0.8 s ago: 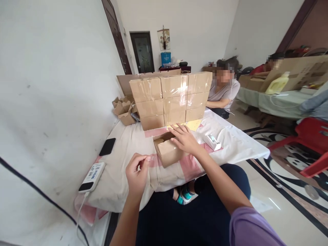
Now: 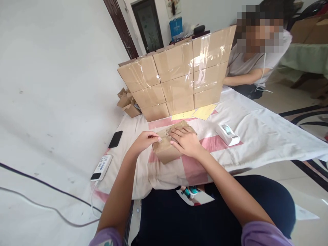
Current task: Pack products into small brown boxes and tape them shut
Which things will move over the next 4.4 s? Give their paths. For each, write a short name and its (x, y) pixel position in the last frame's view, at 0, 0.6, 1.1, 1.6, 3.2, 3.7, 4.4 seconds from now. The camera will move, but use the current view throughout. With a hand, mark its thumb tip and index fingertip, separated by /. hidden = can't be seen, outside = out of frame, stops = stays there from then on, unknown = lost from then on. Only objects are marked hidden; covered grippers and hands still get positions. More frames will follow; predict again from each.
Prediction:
small brown cardboard box: (173, 142) (172, 142) (171, 142) (171, 145) (238, 97) stops
left hand: (161, 139)/(160, 140) (162, 140)/(161, 141) (161, 139)/(159, 132) (162, 142)/(161, 135) (163, 140)/(163, 143) (158, 140)/(155, 144) (137, 133)/(134, 133)
right hand: (171, 142)/(169, 134) (171, 143)/(169, 135) (175, 141)/(174, 133) (188, 150)/(188, 123) (218, 118)/(224, 115) (168, 133)/(172, 131) (152, 128)/(155, 130)

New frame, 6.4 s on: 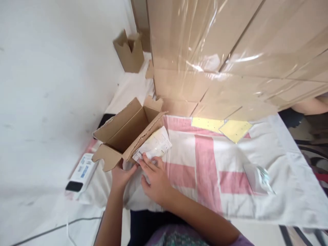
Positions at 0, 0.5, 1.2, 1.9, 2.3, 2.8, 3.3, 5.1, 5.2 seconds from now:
small brown cardboard box: (129, 135) (174, 159) (191, 179) (194, 181) (198, 199) (197, 201) (193, 191) (193, 177) (193, 177)
white plastic snack packet: (153, 146) (181, 195) (187, 183) (188, 179) (188, 179) hidden hidden hidden hidden
left hand: (137, 162)/(127, 155) (164, 189)/(157, 174) (172, 206)/(167, 185) (170, 205)/(168, 185) (177, 223)/(175, 197) (167, 196)/(167, 176) (179, 201)/(176, 187) (259, 231)/(283, 233) (266, 230)/(288, 231)
right hand: (143, 176)/(137, 160) (197, 205)/(195, 209) (204, 185)/(207, 191) (286, 208)/(278, 187) outside/(231, 199) (232, 210)/(252, 187) (226, 204)/(222, 190) unknown

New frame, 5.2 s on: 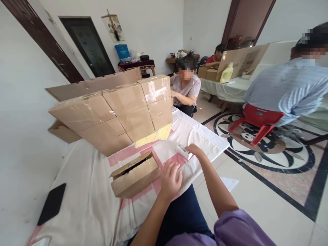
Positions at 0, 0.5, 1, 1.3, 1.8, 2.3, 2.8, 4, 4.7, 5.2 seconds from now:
left hand: (178, 171)/(179, 162) (190, 158)/(182, 145) stops
right hand: (183, 147)/(186, 149) (185, 148)/(189, 153) (189, 151)/(192, 157) (190, 152)/(192, 158) (191, 152)/(193, 158) (192, 153)/(192, 157) (192, 153)/(192, 157) (192, 155)/(191, 157) (198, 150)/(198, 154) (199, 151)/(200, 152)

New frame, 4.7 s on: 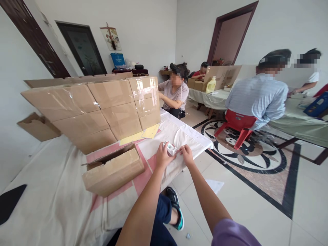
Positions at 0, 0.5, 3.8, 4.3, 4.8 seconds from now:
left hand: (174, 155)/(168, 142) (174, 155)/(168, 142) (31, 219)/(36, 214) (93, 200)/(94, 196) (90, 179)/(90, 186)
right hand: (182, 145)/(182, 150) (183, 146)/(184, 148) (169, 155)/(171, 162) (95, 197)/(95, 207) (115, 159)/(114, 147)

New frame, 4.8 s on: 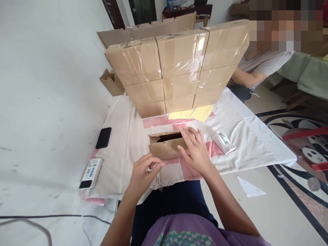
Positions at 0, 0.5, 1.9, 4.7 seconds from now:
small brown cardboard box: (169, 146) (172, 146) (299, 200) (234, 101)
left hand: (162, 162)/(161, 167) (170, 141)/(164, 145) (166, 151)/(165, 145) unknown
right hand: (179, 148)/(178, 133) (178, 148)/(177, 138) (317, 213)/outside outside/(111, 229)

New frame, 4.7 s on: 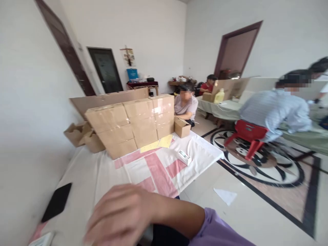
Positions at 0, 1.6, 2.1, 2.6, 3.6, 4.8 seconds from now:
yellow snack carton: hidden hidden hidden (98, 139) (90, 135) (75, 133)

